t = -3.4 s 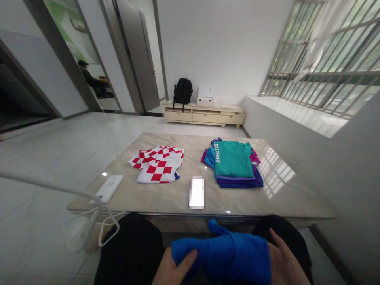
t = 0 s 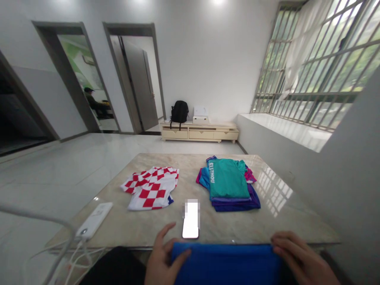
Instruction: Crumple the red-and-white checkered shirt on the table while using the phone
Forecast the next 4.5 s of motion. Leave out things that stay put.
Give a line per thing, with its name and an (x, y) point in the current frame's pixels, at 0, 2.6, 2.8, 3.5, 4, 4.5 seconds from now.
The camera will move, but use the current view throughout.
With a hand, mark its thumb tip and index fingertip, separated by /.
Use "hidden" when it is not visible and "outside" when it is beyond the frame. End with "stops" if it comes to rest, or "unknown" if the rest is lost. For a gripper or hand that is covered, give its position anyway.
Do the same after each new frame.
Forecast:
red-and-white checkered shirt: (152, 187) (154, 182) (154, 182) (154, 180) stops
blue jersey with crest: (226, 264) (228, 179) stops
left hand: (193, 232)/(188, 222) (168, 202)/(168, 196) (165, 200)/(166, 195) (156, 191)/(153, 191) (153, 186)/(152, 185) (149, 184)/(149, 184)
right hand: (268, 229)/(266, 234) (197, 224)/(189, 219) (198, 222)/(190, 214) (205, 219)/(198, 214) (205, 219)/(198, 213) (200, 220)/(195, 218)

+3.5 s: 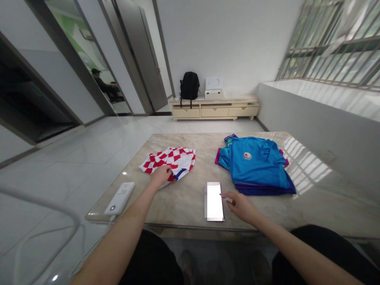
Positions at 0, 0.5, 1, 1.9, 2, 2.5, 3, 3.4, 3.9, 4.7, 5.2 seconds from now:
red-and-white checkered shirt: (170, 162) (170, 162) (169, 161) (169, 161) (169, 161) (169, 162) (169, 162) (168, 162) (172, 171) (172, 170) (178, 171)
left hand: (173, 171)/(170, 172) (170, 167)/(168, 165) (166, 165)/(165, 165) (165, 165)/(165, 162) (166, 166)/(166, 164) (171, 173)/(168, 173) (174, 180)/(174, 170) (172, 176)/(170, 172) (174, 177)/(171, 176) (178, 181)/(179, 172) (179, 176)/(176, 175)
right hand: (228, 202)/(219, 196) (228, 202)/(219, 195) (223, 203)/(217, 200) (224, 207)/(215, 203) (224, 207)/(216, 201) stops

